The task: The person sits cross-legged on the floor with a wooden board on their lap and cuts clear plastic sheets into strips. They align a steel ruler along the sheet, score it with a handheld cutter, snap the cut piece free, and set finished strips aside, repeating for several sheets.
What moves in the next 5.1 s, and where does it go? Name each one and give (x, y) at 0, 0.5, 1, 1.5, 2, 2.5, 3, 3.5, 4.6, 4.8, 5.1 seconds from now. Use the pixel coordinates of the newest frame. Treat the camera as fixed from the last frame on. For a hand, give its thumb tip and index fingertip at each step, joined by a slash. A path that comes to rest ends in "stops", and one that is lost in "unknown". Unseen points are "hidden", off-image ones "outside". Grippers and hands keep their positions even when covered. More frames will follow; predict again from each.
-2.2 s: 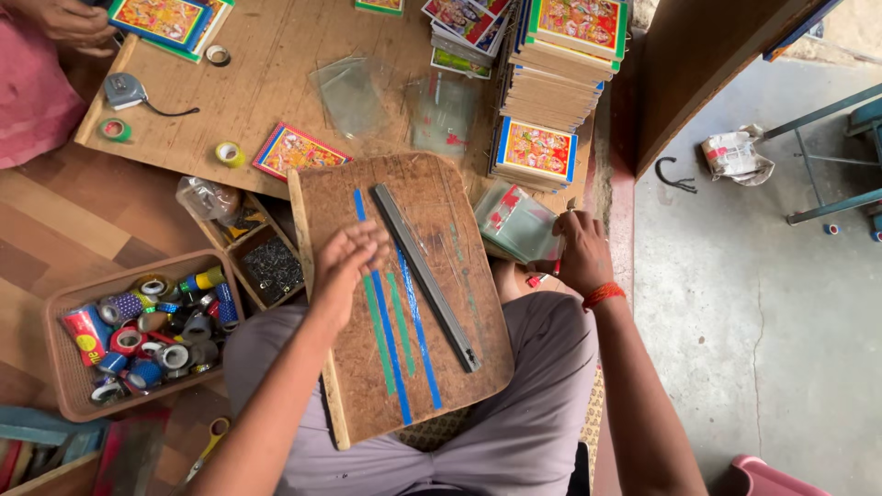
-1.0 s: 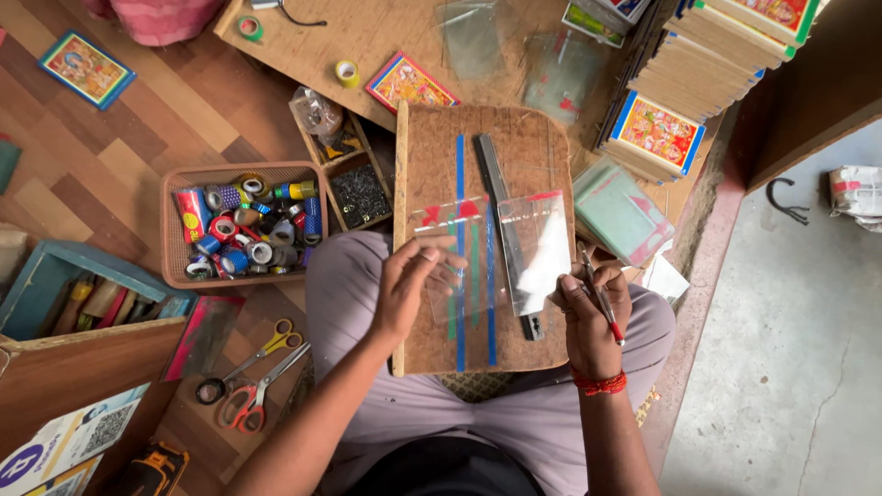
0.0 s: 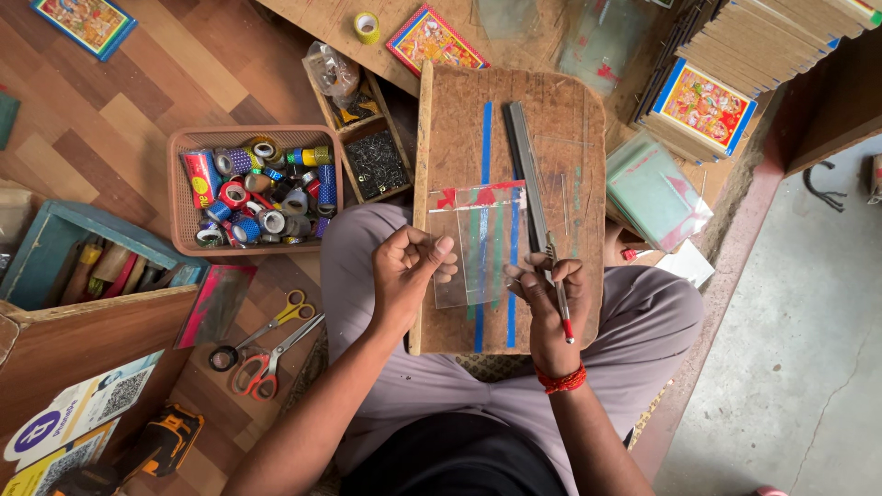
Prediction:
steel ruler: (533, 204) (533, 204) (533, 204) (533, 204) (533, 204) (533, 204) (533, 204) (519, 215) (494, 231) stops
red-tipped handheld cutter: (560, 291) (621, 211) (694, 15) (715, 203) (787, 228) (556, 310) (536, 299) (564, 320) (571, 338) (552, 341) (544, 302)
clear sheet with red markings: (464, 248) (531, 158) (632, 14) (635, 39) (635, 39) hidden hidden hidden hidden hidden hidden
clear sheet with red markings: (493, 238) (544, 157) (638, 10) (639, 36) (639, 36) hidden hidden hidden hidden hidden hidden
clear plastic sheet: hidden hidden hidden (685, 176) (743, 198) (490, 270) (477, 260) (495, 251) (498, 267) stops
left hand: (446, 242)/(439, 251) (452, 244)/(445, 204) (446, 200)/(443, 175) (468, 243)/(469, 221) (525, 283)/(523, 258) (460, 261)/(461, 242) (449, 237)/(456, 222) (506, 274)/(511, 226) (518, 324)/(520, 235) stops
right hand: (530, 279)/(553, 275) (588, 200)/(616, 196) (679, 2)/outside (664, 214)/(713, 185) (709, 233)/(780, 214) (530, 303)/(548, 301) (525, 296)/(529, 287) (540, 325)/(555, 314) (561, 329)/(557, 309) (542, 334)/(547, 322) (533, 292)/(536, 282)

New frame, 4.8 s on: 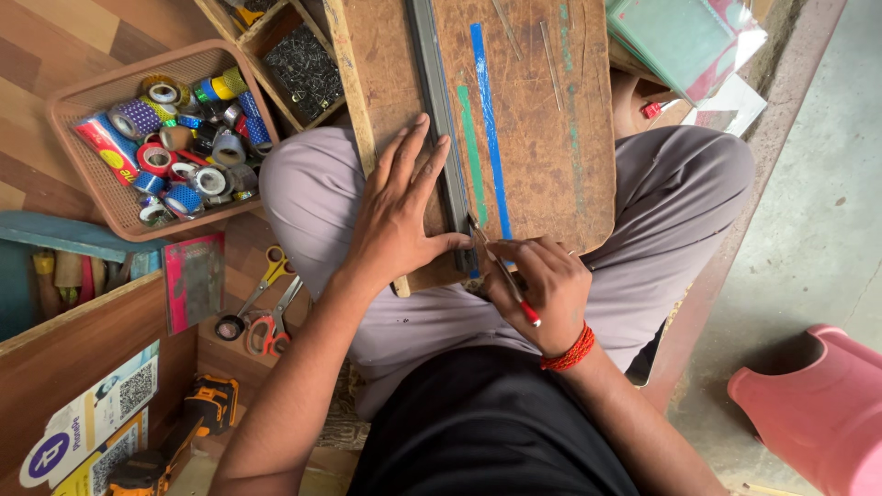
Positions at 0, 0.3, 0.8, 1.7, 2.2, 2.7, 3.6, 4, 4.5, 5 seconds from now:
steel ruler: (444, 127) (440, 128) (425, 116) (423, 166) (496, 149) (490, 164) (514, 154) (537, 127) (535, 111) (549, 108)
red-tipped handheld cutter: (504, 271) (487, 225) (451, 134) (477, 307) (557, 281) (518, 268) (600, 246) (590, 276) (546, 276) (621, 258)
clear plastic sheet: (427, 186) (421, 189) (403, 180) (411, 214) (432, 243) (439, 235) (447, 215) (452, 228) (476, 222) (503, 195)
left hand: (469, 248)/(443, 136) (468, 247)/(437, 139) (453, 244)/(421, 131) (428, 258)/(414, 144) (441, 248)/(432, 166) (417, 272)/(388, 200) (399, 237)/(391, 205) (386, 226)/(368, 199) (439, 209)/(446, 183) (519, 217)/(512, 151)
right hand: (492, 264)/(495, 249) (471, 215)/(473, 201) (432, 129)/(438, 114) (441, 308)/(463, 277) (517, 267)/(526, 254) (474, 272)/(497, 271) (558, 257)/(585, 236) (577, 261)/(575, 247) (534, 267)/(526, 258) (589, 256)/(603, 239)

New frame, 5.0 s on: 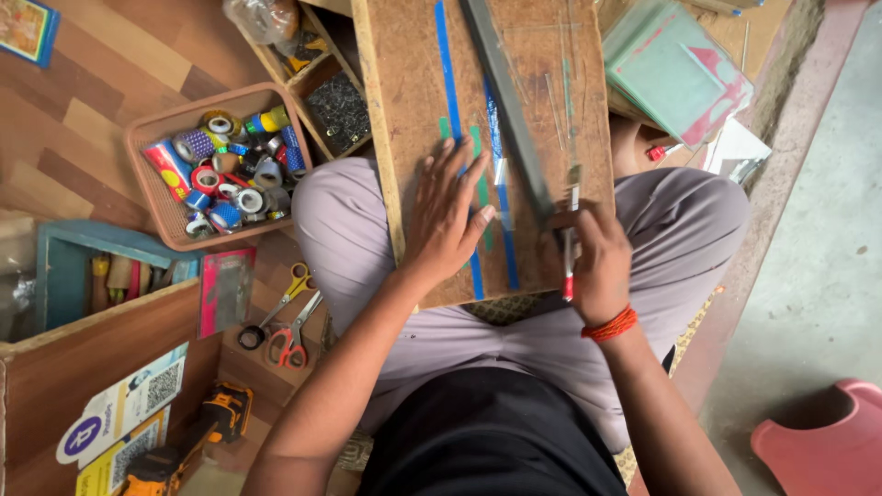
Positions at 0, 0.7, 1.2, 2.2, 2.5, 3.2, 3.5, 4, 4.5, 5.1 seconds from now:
steel ruler: (511, 117) (501, 142) (500, 143) (494, 148) (499, 147) (500, 120) stops
red-tipped handheld cutter: (569, 237) (574, 262) (549, 218) (554, 267) (546, 260) (538, 243) (545, 239) (704, 115) (756, 50) (602, 175)
clear plastic sheet: (478, 186) (496, 188) (495, 188) (480, 201) (476, 204) (461, 200) (461, 199) outside outside hidden
clear plastic sheet: hidden hidden hidden hidden hidden hidden hidden (674, 52) (697, 19) (524, 118)
left hand: (493, 207)/(484, 149) (532, 248)/(517, 154) (533, 249)/(516, 153) (520, 259)/(491, 158) (476, 255)/(462, 157) (459, 246)/(431, 189) (453, 242)/(429, 186) outside outside (500, 187)/(490, 137)
right hand: (545, 236)/(555, 221) (559, 255)/(566, 242) (535, 207)/(542, 195) (530, 258)/(535, 245) (524, 263)/(534, 244) (508, 251)/(519, 247) (516, 243)/(522, 241) (651, 122)/(694, 97) (677, 92)/(749, 38) (527, 208)/(595, 145)

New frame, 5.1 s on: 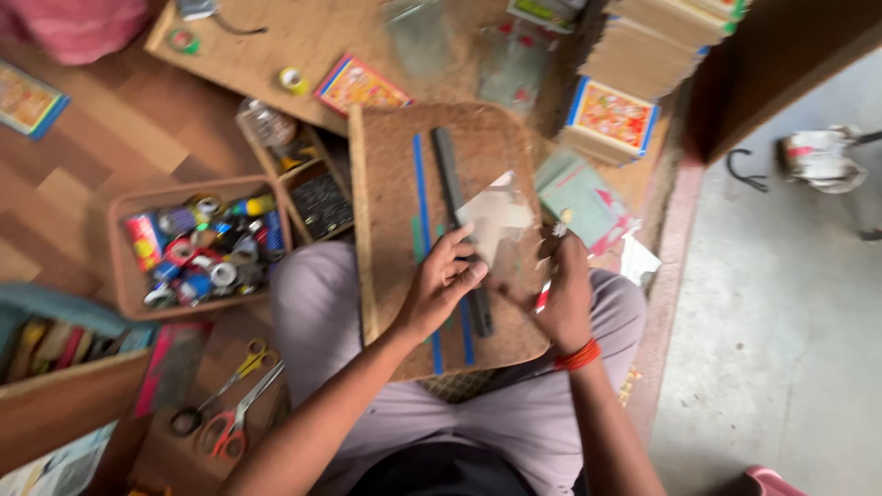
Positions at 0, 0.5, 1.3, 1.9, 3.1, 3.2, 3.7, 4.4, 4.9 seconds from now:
steel ruler: (462, 231) (462, 231) (458, 221) (415, 246) (414, 236) (413, 236) (408, 239) (413, 243) (428, 228)
red-tipped handheld cutter: (551, 265) (448, 316) (479, 317) (468, 345) (433, 251) (431, 252) (439, 313) (458, 326) (479, 332)
clear plastic sheet: (496, 220) (393, 284) (396, 281) (398, 286) (395, 272) (395, 272) (390, 278) (394, 284) (401, 280)
left hand: (476, 270)/(467, 233) (369, 293)/(355, 261) (398, 306)/(405, 281) (419, 333)/(418, 265) (419, 326)/(415, 255) (419, 326)/(415, 255) (417, 331)/(410, 261) (402, 329)/(408, 242) (409, 297)/(419, 227)
right hand: (497, 287)/(546, 243) (432, 321)/(438, 312) (461, 323)/(470, 308) (449, 335)/(453, 321) (420, 249)/(426, 239) (418, 247)/(425, 239) (418, 308)/(422, 304) (439, 330)/(450, 315) (459, 321)/(460, 313)

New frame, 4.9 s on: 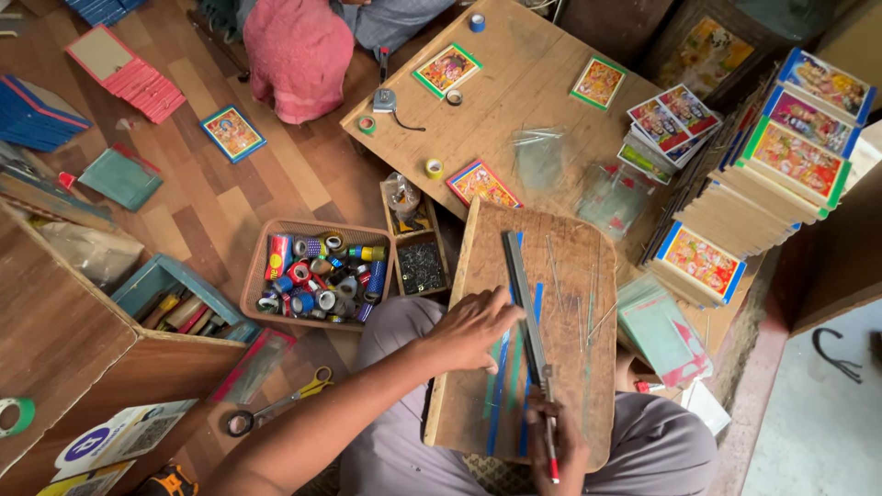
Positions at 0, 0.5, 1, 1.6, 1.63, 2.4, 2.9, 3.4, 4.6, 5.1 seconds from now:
steel ruler: (528, 317) (523, 321) (523, 321) (553, 314) (552, 312) (551, 312) (542, 321) (550, 335) (550, 333) (556, 338)
red-tipped handheld cutter: (550, 430) (524, 421) (591, 384) (604, 405) (598, 408) (557, 409) (580, 430) (593, 442) (582, 413) (573, 442)
clear plastic sheet: (493, 355) (478, 367) (481, 335) (494, 367) (492, 367) (518, 362) (525, 360) (534, 366) (535, 363) (521, 367)
left hand: (492, 374)/(521, 314) (474, 367)/(487, 319) (452, 318)/(451, 307) (468, 353)/(464, 332) (463, 347)/(459, 326) (526, 377)/(540, 340) (546, 394)/(543, 333) (545, 422)/(558, 351) (556, 421)/(555, 348) (523, 408)/(533, 334)
right hand: (533, 412)/(536, 405) (498, 412)/(510, 416) (573, 373)/(578, 373) (582, 395)/(594, 390) (576, 400)/(587, 393) (548, 411)/(545, 397) (557, 432)/(568, 416) (588, 435)/(586, 424) (569, 405)/(572, 397) (553, 431)/(566, 421)

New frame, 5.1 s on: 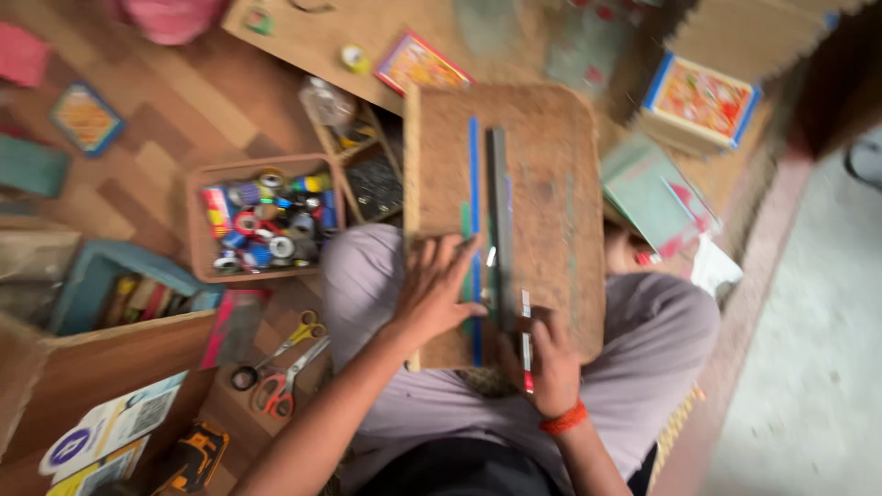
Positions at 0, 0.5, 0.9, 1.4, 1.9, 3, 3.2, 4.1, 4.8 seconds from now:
steel ruler: (502, 234) (510, 209) (501, 218) (496, 215) (496, 215) (496, 215) (496, 215) (477, 212) (450, 240)
red-tipped handheld cutter: (526, 344) (571, 306) (560, 315) (534, 314) (598, 235) (631, 245) (541, 291) (495, 321) (481, 355)
clear plastic sheet: (471, 273) (471, 259) (469, 267) (471, 284) (446, 216) hidden hidden hidden hidden
clear plastic sheet: hidden hidden hidden hidden (646, 183) (584, 204) (475, 266) (417, 280) (429, 286)
left hand: (482, 313)/(477, 234) (471, 312)/(468, 227) (476, 307)/(464, 263) (453, 290)/(442, 259) (423, 201)/(414, 194) (525, 243)/(527, 202) (464, 268)/(467, 249) (424, 300)/(437, 280) (446, 340)/(452, 262)
right hand: (505, 337)/(517, 324) (548, 300)/(561, 293) (540, 307)/(542, 295) (495, 317)/(509, 315) (573, 228)/(586, 214) (561, 260)/(626, 219) (488, 301)/(529, 280) (482, 310)/(483, 308) (447, 358)/(467, 342)

